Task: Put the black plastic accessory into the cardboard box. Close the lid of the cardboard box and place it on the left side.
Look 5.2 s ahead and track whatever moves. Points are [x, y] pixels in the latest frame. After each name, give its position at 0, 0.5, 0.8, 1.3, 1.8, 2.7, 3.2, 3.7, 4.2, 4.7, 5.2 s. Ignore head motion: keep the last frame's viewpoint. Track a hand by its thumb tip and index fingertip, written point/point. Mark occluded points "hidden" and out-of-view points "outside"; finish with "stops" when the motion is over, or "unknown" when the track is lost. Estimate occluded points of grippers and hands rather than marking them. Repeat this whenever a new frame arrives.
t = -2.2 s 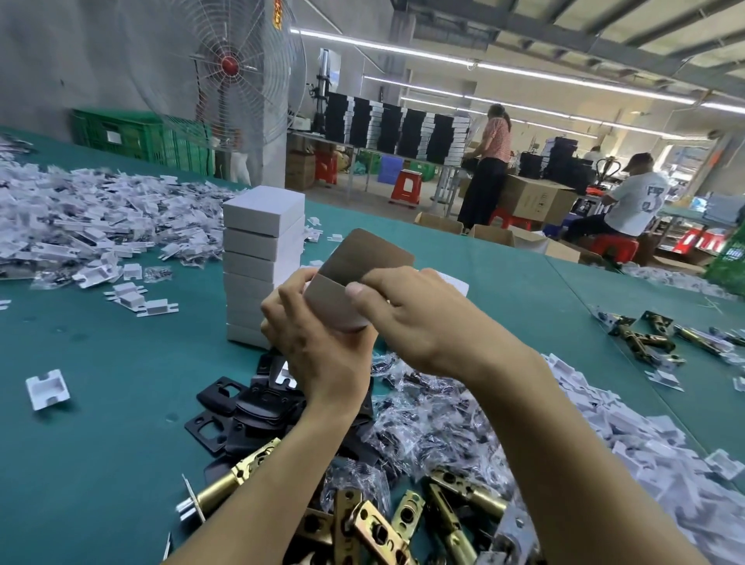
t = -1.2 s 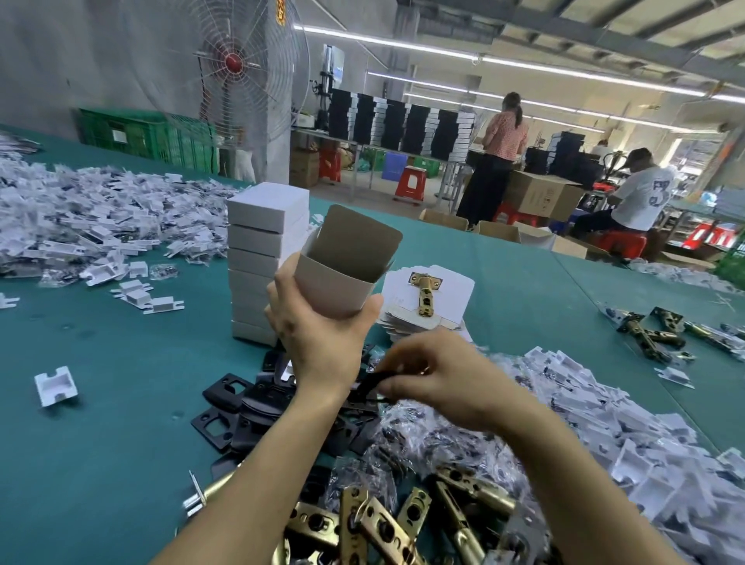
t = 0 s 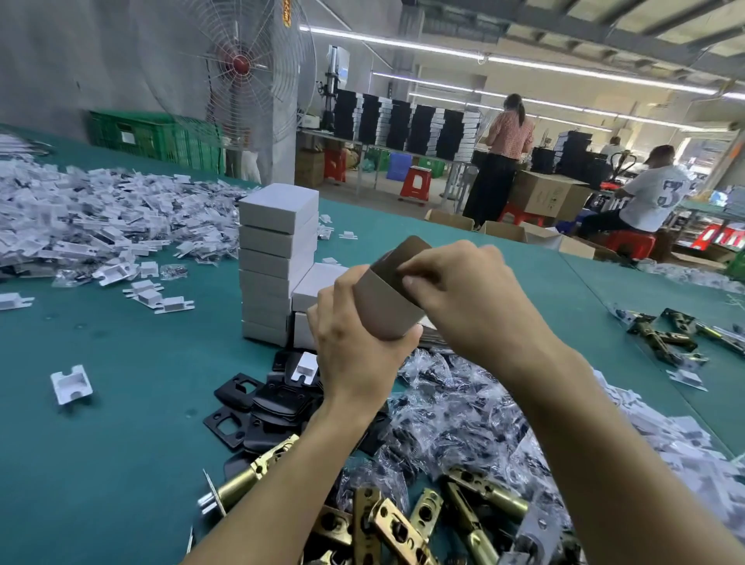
white cardboard box: [387, 297] [443, 318] [456, 379] [459, 403] [458, 406] [461, 415] [458, 409] [458, 412] [458, 417] [453, 420] [486, 337]
left hand: [417, 322]/[368, 271] [489, 355]/[430, 265] [483, 377]/[458, 312] [479, 388]/[454, 356] [482, 373]/[452, 361] [487, 385]/[448, 367] [458, 344]/[437, 333] [443, 348]/[446, 345] [461, 370]/[458, 361] [464, 382]/[459, 363] [474, 354]/[458, 330]
right hand: [415, 277]/[391, 275] [455, 317]/[441, 283] [482, 347]/[453, 339] [487, 375]/[483, 367] [475, 371]/[481, 364] [496, 364]/[485, 358] [480, 360]/[481, 350] [484, 355]/[492, 362] [477, 368]/[477, 367] [470, 383]/[461, 364] [530, 335]/[534, 314]

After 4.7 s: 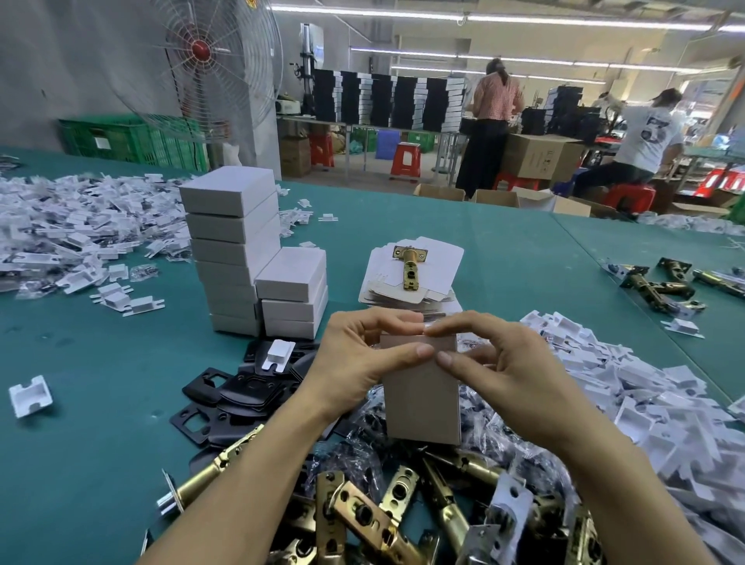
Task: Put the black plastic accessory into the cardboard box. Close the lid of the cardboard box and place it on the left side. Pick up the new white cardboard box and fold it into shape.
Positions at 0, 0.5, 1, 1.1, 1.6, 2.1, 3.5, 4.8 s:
white cardboard box: [421, 394] [452, 303] [370, 273] [324, 250] [287, 252] stops
white cardboard box: [418, 271] [418, 271] [418, 271] [418, 271] [418, 271] [418, 271] [411, 246] [451, 273]
golden door latch: [410, 267] [410, 267] [410, 267] [410, 267] [410, 267] [403, 255] [463, 251] [399, 245]
left hand: [427, 353]/[424, 333] [435, 323]/[421, 299] [343, 266]/[329, 271] [305, 259]/[291, 263] [294, 262]/[255, 272] [303, 261]/[305, 272] [411, 249]/[395, 263] [393, 312]/[396, 316]
right hand: [436, 353]/[423, 334] [497, 296]/[499, 274] [426, 339]/[435, 309] [418, 343]/[419, 327] [410, 320]/[418, 342] [403, 273]/[396, 273] [474, 275]/[462, 250] [470, 272]/[459, 268]

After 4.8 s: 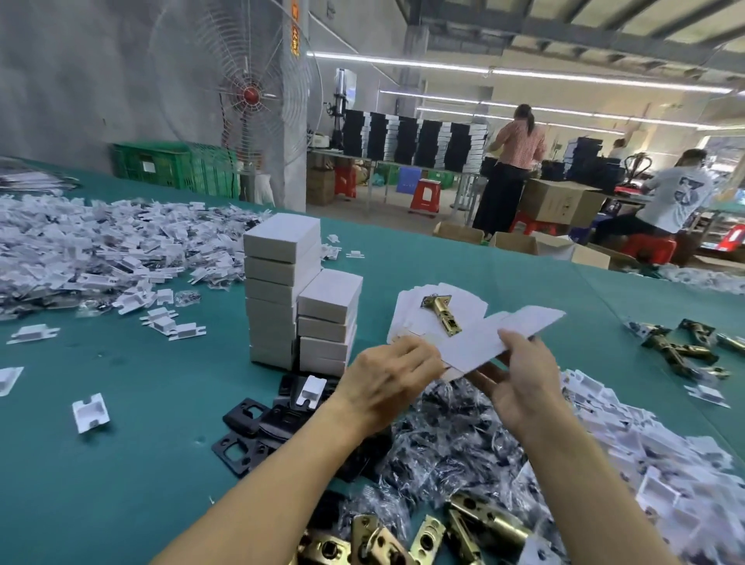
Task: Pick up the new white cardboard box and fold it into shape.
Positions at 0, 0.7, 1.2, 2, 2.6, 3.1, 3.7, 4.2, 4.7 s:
white cardboard box: [489, 339] [445, 373] [440, 381] [401, 407] [437, 425] [469, 420] [451, 418] [446, 422] [451, 425]
left hand: [424, 362]/[428, 366] [457, 442]/[427, 305] [444, 434]/[464, 343] [403, 340]/[448, 357] [423, 323]/[448, 353] [486, 387]/[473, 348] [456, 381]/[450, 359] [439, 364]/[447, 349] [445, 372]/[438, 368]
right hand: [499, 329]/[487, 324] [445, 382]/[441, 334] [423, 402]/[437, 367] [438, 394]/[446, 315] [456, 367]/[450, 339] [480, 349]/[455, 358] [454, 377]/[451, 357] [462, 405]/[458, 376] [465, 402]/[463, 385]

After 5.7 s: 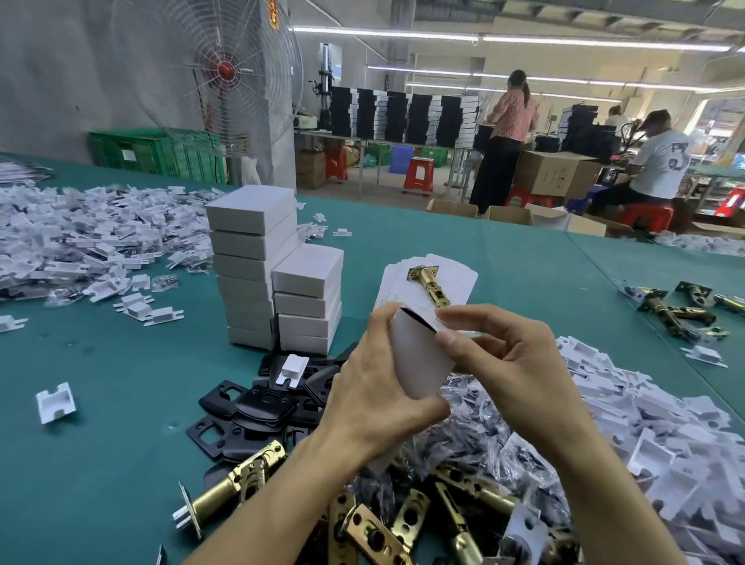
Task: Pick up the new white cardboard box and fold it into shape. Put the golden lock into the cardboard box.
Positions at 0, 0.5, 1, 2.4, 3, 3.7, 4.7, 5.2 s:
white cardboard box: [418, 359] [425, 352] [414, 349] [433, 309] [379, 328] [345, 302] [332, 288] [329, 282]
left hand: [447, 399]/[410, 310] [453, 400]/[412, 295] [439, 393]/[397, 281] [433, 337]/[371, 287] [378, 294]/[418, 303] [361, 291]/[355, 281] [363, 307]/[347, 296] [364, 304]/[343, 289]
right hand: [437, 333]/[434, 315] [454, 330]/[448, 322] [440, 344]/[420, 315] [458, 316]/[463, 277] [387, 380]/[371, 327] [388, 424]/[376, 389] [345, 477]/[356, 466] [356, 556]/[353, 478]

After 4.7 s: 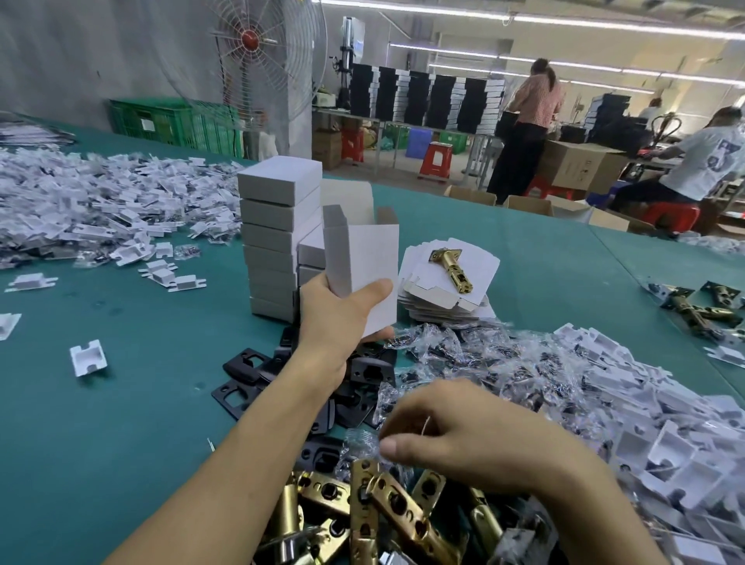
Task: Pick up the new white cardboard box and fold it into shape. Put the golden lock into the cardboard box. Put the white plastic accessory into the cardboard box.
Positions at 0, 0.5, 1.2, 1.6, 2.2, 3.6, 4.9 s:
white cardboard box: [361, 262] [358, 256] [372, 259] [437, 310] [443, 309] [397, 253] [425, 300]
golden door latch: [404, 510] [408, 505] [449, 410] [512, 279] [475, 286] hidden hidden
left hand: [390, 283]/[375, 271] [392, 280]/[371, 264] [398, 291]/[379, 274] [442, 353]/[444, 330] [449, 353]/[454, 334] [433, 295]/[413, 275] [432, 336]/[425, 328]
right hand: [371, 444]/[378, 436] [380, 517]/[375, 447] [434, 367]/[446, 364] [543, 249]/[571, 234] [466, 286]/[469, 287] [636, 437]/[601, 411] [447, 279]/[444, 303]

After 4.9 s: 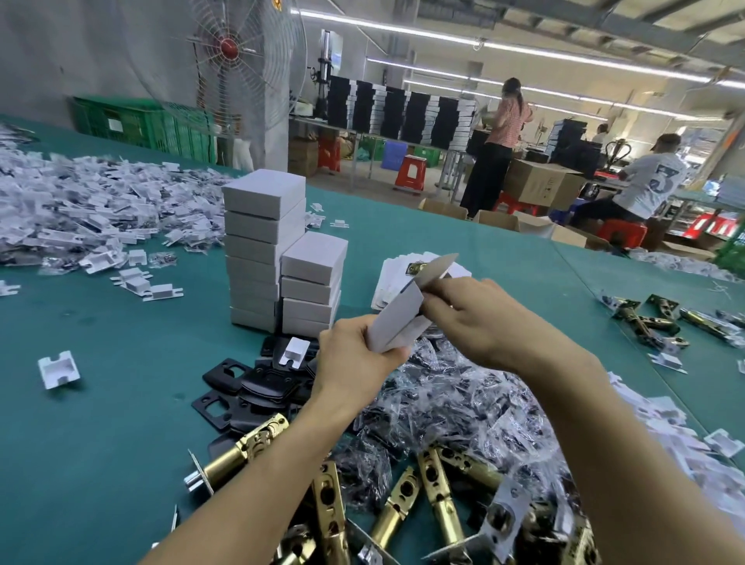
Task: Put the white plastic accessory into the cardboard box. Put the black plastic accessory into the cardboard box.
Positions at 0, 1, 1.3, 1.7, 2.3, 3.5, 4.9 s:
white cardboard box: [404, 311] [352, 259] [354, 255] [352, 267] [372, 282] [384, 287] [407, 311]
black strike plate: hidden hidden [352, 373] [384, 333] [426, 299] [404, 264] hidden
left hand: [410, 345]/[404, 337] [350, 293]/[327, 292] [356, 292]/[336, 287] [354, 300]/[336, 279] [369, 328]/[359, 304] [388, 340]/[377, 319] [415, 367]/[407, 349]
right hand: [425, 292]/[421, 314] [335, 412]/[345, 387] [352, 387]/[353, 366] [370, 351]/[374, 340] [425, 319]/[423, 302] [423, 256]/[403, 253] [426, 232]/[430, 227]

